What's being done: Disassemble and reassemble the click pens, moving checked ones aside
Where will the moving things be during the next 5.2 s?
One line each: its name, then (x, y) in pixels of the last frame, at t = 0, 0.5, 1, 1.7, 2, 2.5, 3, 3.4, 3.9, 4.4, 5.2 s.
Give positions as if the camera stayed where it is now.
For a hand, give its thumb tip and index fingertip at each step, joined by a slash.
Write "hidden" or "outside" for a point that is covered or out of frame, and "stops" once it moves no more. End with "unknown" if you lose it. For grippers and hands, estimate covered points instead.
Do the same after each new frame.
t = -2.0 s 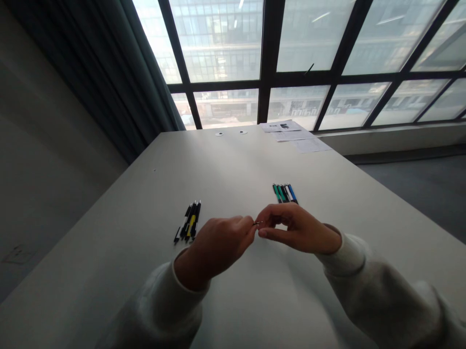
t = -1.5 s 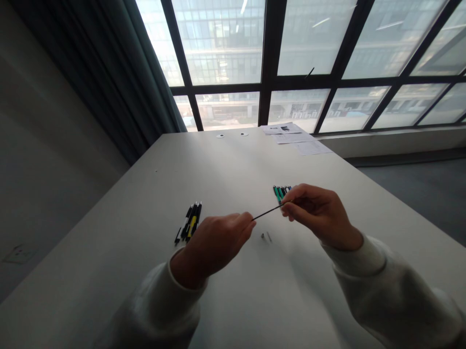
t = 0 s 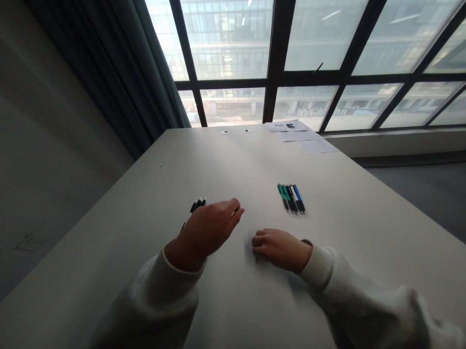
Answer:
black pen barrel: (236, 210) (248, 215) (233, 229) (237, 242) (235, 244) (234, 249) stops
thin ink refill: (256, 259) (255, 241) (256, 248) stops
left hand: (241, 210)/(234, 217) (245, 219)/(254, 215) (234, 247)/(246, 251) (240, 269)/(253, 264) (236, 268)/(251, 265) (230, 247)/(238, 235) (233, 251)/(240, 236) (232, 248)/(238, 228) (227, 243)/(229, 228) (226, 249)/(236, 248) (231, 259)/(239, 258)
right hand: (255, 255)/(261, 258) (256, 257)/(263, 262) (270, 253)/(266, 259) (289, 235)/(283, 237) (288, 235)/(284, 236) (284, 235)/(279, 232) (285, 236)/(281, 235) (285, 234)/(281, 233) (279, 230)/(277, 230) (274, 240)/(265, 238) (263, 262)/(250, 256)

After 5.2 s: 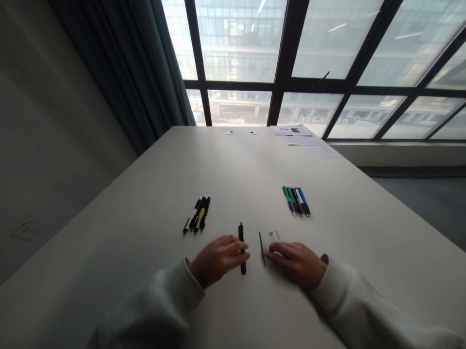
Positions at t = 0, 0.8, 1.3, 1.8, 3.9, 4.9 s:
black pen barrel: (242, 249) (227, 214) (234, 202) (255, 243) (260, 223) (270, 239)
thin ink refill: (262, 248) (252, 262) (248, 264) (327, 186) hidden hidden
small pen spring: (277, 235) (277, 235) (277, 235) (277, 235) hidden (295, 204)
left hand: (243, 257)/(251, 257) (227, 219)/(231, 213) (237, 205)/(235, 198) (273, 233)/(282, 219) (271, 213)/(273, 193) (286, 230)/(293, 212)
right hand: (276, 261)/(262, 255) (258, 263)/(260, 264) (258, 267)/(252, 268) (374, 166)/(382, 167) (287, 230)/(292, 226) (304, 199)/(294, 199)

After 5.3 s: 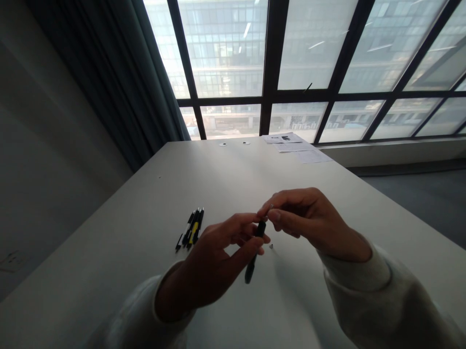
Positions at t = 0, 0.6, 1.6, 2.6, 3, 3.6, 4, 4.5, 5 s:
black pen barrel: (255, 252) (251, 243) (254, 245) (258, 264) (249, 261) (253, 232) (254, 233) (259, 234) (259, 235)
silver pen tip cone: (271, 246) (271, 246) hidden (270, 219) (269, 219) (266, 216) (266, 219) (275, 220) (272, 224)
left hand: (262, 243)/(268, 223) (259, 237)/(260, 224) (261, 235)/(262, 225) (264, 244)/(276, 238) (261, 239)/(271, 234) (256, 227)/(263, 226) (257, 230)/(263, 234) (261, 232)/(270, 231) (261, 233)/(269, 235)
right hand: (270, 218)/(260, 218) (269, 227)/(257, 212) (272, 247)/(271, 247) (279, 220)/(268, 208) (276, 224)/(267, 217) (273, 218)/(263, 216) (270, 220)/(264, 221) (273, 208)/(272, 227) (267, 219)/(282, 235)

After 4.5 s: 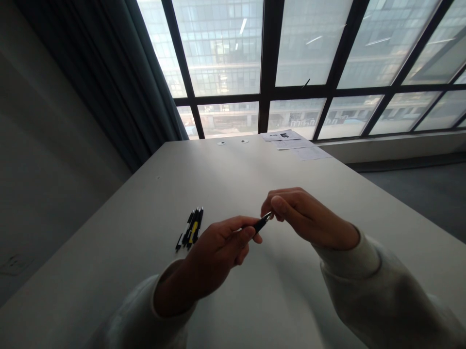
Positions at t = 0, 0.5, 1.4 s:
left hand: (257, 227)/(266, 227) (257, 229)/(266, 230) (255, 229)/(261, 235)
right hand: (268, 203)/(268, 222) (262, 214)/(278, 230) (255, 223)/(280, 231)

